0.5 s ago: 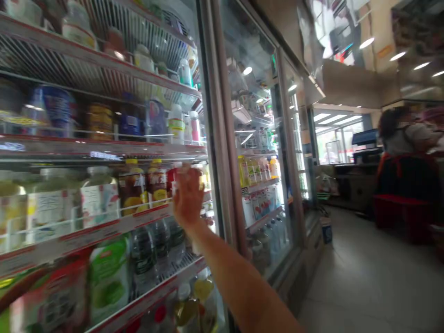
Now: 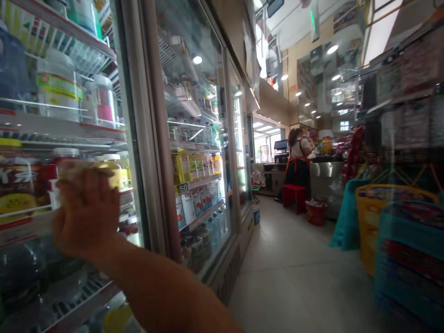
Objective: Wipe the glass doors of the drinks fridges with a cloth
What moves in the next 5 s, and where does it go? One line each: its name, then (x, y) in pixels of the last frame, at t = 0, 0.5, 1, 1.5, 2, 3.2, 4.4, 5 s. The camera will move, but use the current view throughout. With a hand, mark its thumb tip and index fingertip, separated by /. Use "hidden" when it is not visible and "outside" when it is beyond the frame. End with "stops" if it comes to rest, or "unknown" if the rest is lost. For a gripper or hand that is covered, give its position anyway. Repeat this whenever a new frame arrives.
small whitish cloth: (85, 174) outside outside (120, 169) outside hidden hidden outside
right hand: (69, 212)/(84, 181) outside outside (98, 195)/(107, 174) unknown

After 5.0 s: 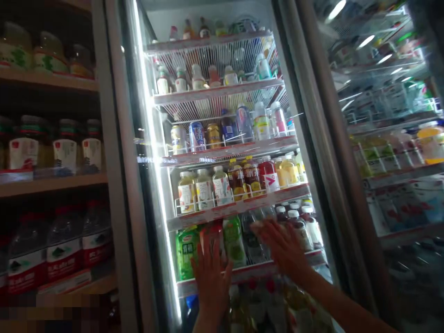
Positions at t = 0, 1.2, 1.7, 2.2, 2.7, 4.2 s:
small whitish cloth: (261, 227) (294, 228) (283, 229) (266, 250) (278, 234) (242, 218)
left hand: (225, 258)/(216, 239) (232, 270)/(223, 252) (233, 271)/(222, 253) (232, 272)/(223, 253) (234, 274)/(224, 255) (259, 233)/(256, 219)
right hand: (275, 246)/(258, 232) (287, 253)/(286, 234) (279, 255)/(277, 236) (278, 270)/(269, 254) (279, 256)/(274, 240) (263, 242)/(266, 218)

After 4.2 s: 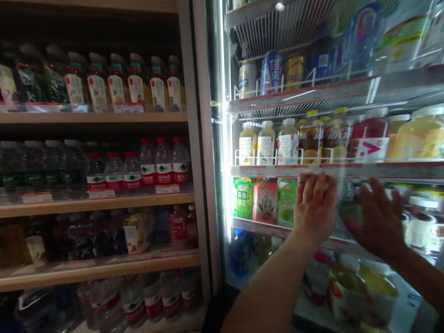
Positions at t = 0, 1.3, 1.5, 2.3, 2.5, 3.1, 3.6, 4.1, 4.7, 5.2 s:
small whitish cloth: (316, 180) (230, 160) (283, 172) (271, 165) (255, 147) (295, 163) (265, 131) (323, 172) (320, 167) (282, 154)
left hand: (340, 202)/(340, 186) (245, 172)/(238, 157) (282, 185)/(289, 172) (269, 177)/(276, 163) (263, 165)/(262, 147) (289, 173)/(304, 161) (278, 154)/(279, 134) (310, 179)/(330, 167) (304, 176)/(325, 162) (284, 169)/(291, 152)
right hand: (344, 214)/(366, 187) (352, 192)/(365, 169) stops

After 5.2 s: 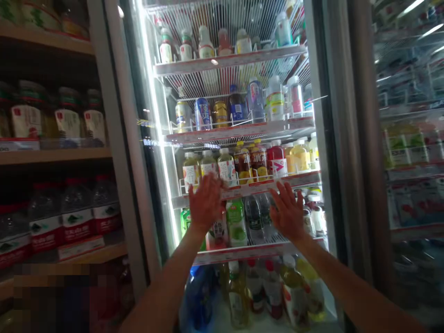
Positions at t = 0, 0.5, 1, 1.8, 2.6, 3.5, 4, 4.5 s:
small whitish cloth: (215, 182) (179, 188) (209, 202) (173, 201) (237, 192) (241, 171) (319, 162) (329, 168)
left hand: (220, 195)/(222, 180) (191, 204)/(186, 188) (208, 214)/(213, 200) (186, 217)/(184, 202) (228, 204)/(239, 191) (241, 195)/(240, 176) (215, 204)/(207, 187) (215, 204)/(207, 187)

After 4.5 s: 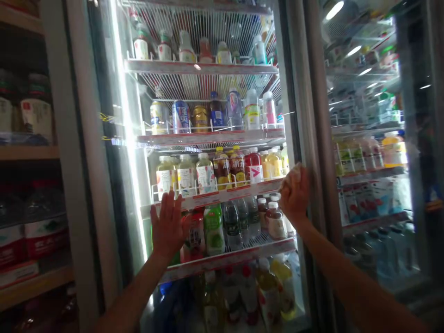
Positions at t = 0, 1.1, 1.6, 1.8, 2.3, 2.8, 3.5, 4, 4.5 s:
small whitish cloth: (294, 177) (252, 207) (233, 219) (279, 202) (271, 191) (280, 167) (285, 157) (276, 145) (256, 146)
left hand: (189, 215)/(180, 197) (189, 215)/(180, 198) (189, 215)/(180, 198) (189, 216)/(181, 198) (189, 216)/(181, 200) (188, 216)/(181, 200) (188, 196)/(175, 177) (189, 196)/(176, 178) (188, 192)/(170, 172)
right hand: (281, 185)/(284, 167) (254, 225)/(248, 211) (238, 238)/(228, 226) (267, 221)/(266, 206) (258, 208)/(257, 192) (271, 182)/(276, 163) (275, 168)/(275, 150) (264, 158)/(266, 138) (249, 160)/(249, 138)

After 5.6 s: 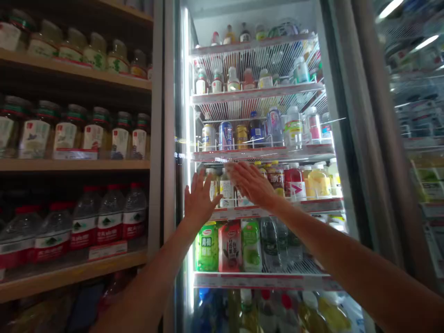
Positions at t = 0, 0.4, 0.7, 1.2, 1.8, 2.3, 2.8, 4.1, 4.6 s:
small whitish cloth: (232, 169) (225, 165) (240, 160) (236, 158) (229, 148) (201, 149) (200, 154) (207, 165) (238, 203)
left hand: (220, 193)/(211, 174) (227, 182)/(228, 167) (257, 172)/(252, 162) (241, 171)/(242, 159) (236, 158)/(241, 149) (216, 157)/(218, 147) (215, 162)/(215, 152) (218, 180)/(222, 167) (230, 215)/(242, 208)
right hand: (243, 181)/(231, 170) (233, 183)/(228, 161) (268, 177)/(273, 155) (283, 171)/(287, 155) stops

